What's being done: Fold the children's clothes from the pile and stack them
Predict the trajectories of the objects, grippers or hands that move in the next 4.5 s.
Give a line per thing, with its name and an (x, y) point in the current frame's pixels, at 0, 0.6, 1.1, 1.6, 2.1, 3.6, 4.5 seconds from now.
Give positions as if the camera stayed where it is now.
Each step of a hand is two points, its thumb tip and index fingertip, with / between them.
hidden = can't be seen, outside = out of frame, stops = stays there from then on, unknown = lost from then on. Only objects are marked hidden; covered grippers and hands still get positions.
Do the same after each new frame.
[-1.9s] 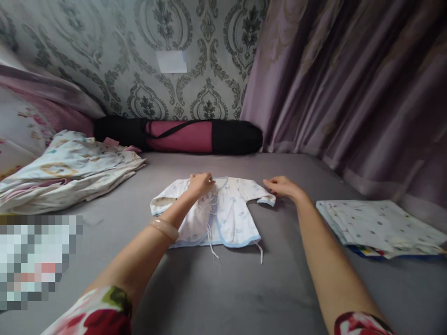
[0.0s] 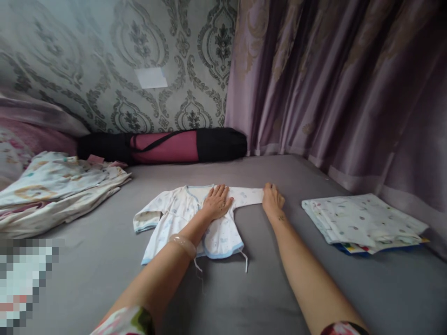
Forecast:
left hand: (233, 199)/(228, 188) (231, 201)/(228, 188) (231, 200)/(228, 189) (233, 200)/(228, 188) (169, 193)/(170, 186) (130, 209)/(139, 205) (124, 201)/(125, 199)
right hand: (269, 189)/(266, 189) (231, 191)/(229, 184) (230, 194)/(235, 188) (255, 196)/(261, 188) (228, 197)/(229, 188) (195, 197)/(193, 194) (188, 187)/(188, 182)

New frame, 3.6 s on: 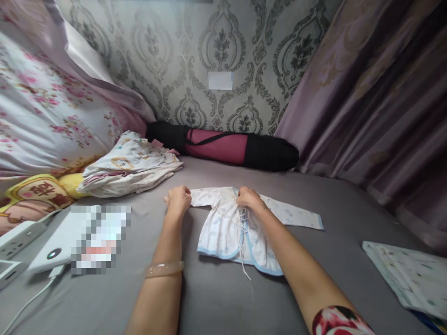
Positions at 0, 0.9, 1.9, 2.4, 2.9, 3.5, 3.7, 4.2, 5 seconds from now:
left hand: (184, 197)/(190, 195) (179, 187)/(179, 186) (179, 187)/(177, 188) (180, 191)/(182, 184) (176, 192)/(180, 186) (205, 192)/(207, 187) (194, 192)/(190, 186) (188, 191)/(185, 188) (226, 223)/(227, 225)
right hand: (240, 201)/(237, 197) (233, 189)/(232, 184) (235, 188)/(233, 184) (214, 191)/(212, 190) (206, 196)/(210, 187) (207, 197)/(208, 187) (207, 197)/(208, 187) (211, 188)/(210, 184) (252, 239)/(250, 240)

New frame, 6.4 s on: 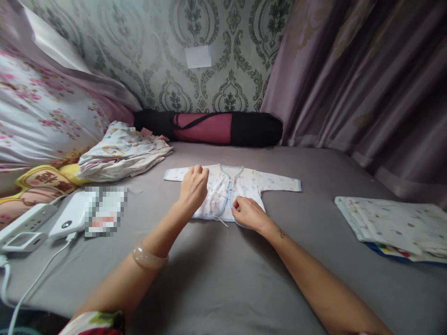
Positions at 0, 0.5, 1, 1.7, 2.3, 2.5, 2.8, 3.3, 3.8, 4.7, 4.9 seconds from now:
left hand: (207, 181)/(210, 179) (214, 200)/(214, 196) (211, 177)/(216, 177) (220, 209)/(222, 210) (228, 209)/(232, 215) (234, 223)/(233, 228) (238, 245)/(245, 234) (199, 213)/(192, 203) (192, 210)/(194, 203) (188, 214)/(194, 215) (186, 215)/(194, 214)
right hand: (235, 208)/(234, 209) (233, 208)/(234, 207) (235, 207)/(234, 207) (235, 197)/(236, 202) (226, 195)/(222, 190) (225, 197)/(222, 190) (223, 200)/(219, 193) (264, 201)/(259, 201) (259, 223)/(257, 207) (268, 224)/(261, 212) (267, 223)/(250, 210)

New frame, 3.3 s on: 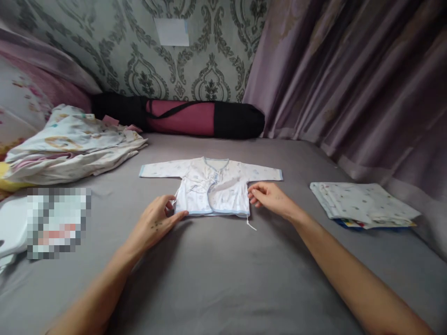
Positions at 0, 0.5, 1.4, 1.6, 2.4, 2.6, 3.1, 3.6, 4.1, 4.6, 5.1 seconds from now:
left hand: (186, 210)/(177, 200) (178, 208)/(179, 200) (174, 212)/(181, 212) (172, 214)/(180, 211) (220, 188)/(212, 199) (216, 191)/(212, 199) (214, 193)/(212, 197) (215, 195)/(212, 197) (213, 197)/(209, 191) (212, 198)/(210, 193) (214, 195)/(209, 192)
right hand: (252, 192)/(247, 192) (248, 213)/(245, 198) (256, 214)/(249, 203) (256, 212)/(239, 201) (235, 198)/(240, 183) (236, 192)/(238, 186) (223, 175)/(217, 172) (216, 174)/(217, 174) (218, 169)/(214, 167) (207, 161)/(207, 164) (207, 157)/(205, 158)

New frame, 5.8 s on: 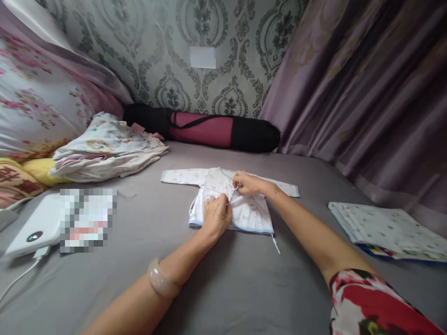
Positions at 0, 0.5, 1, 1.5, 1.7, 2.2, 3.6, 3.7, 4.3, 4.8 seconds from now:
left hand: (227, 206)/(228, 205) (227, 209)/(232, 204) (227, 213)/(228, 207) (229, 215)/(230, 201) (232, 213)/(231, 204) (237, 215)/(237, 202) (241, 218)/(237, 201) (241, 217)/(237, 201) (231, 213)/(234, 200) (228, 209)/(234, 203)
right hand: (241, 190)/(233, 190) (238, 183)/(232, 183) (234, 185)/(230, 181) (229, 192)/(228, 184) (229, 193)/(228, 184) (246, 175)/(241, 174) (234, 177)/(239, 171) (233, 177)/(239, 171) (237, 207)/(236, 192) (243, 258)/(230, 238)

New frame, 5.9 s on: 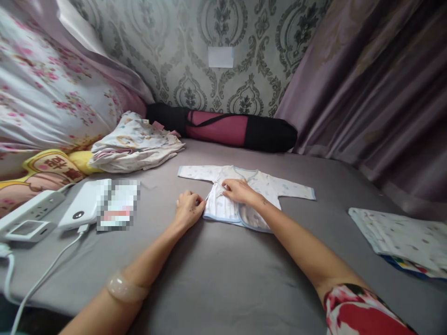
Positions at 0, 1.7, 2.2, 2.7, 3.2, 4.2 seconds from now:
left hand: (203, 202)/(202, 204) (208, 161)/(205, 163) (215, 200)/(219, 198) (213, 210)/(213, 216) (213, 212)/(211, 216) (201, 212)/(208, 212)
right hand: (224, 193)/(222, 187) (219, 209)/(218, 195) (220, 209)/(218, 195) (216, 208)/(212, 194) (217, 181)/(224, 174) (209, 236)/(212, 219)

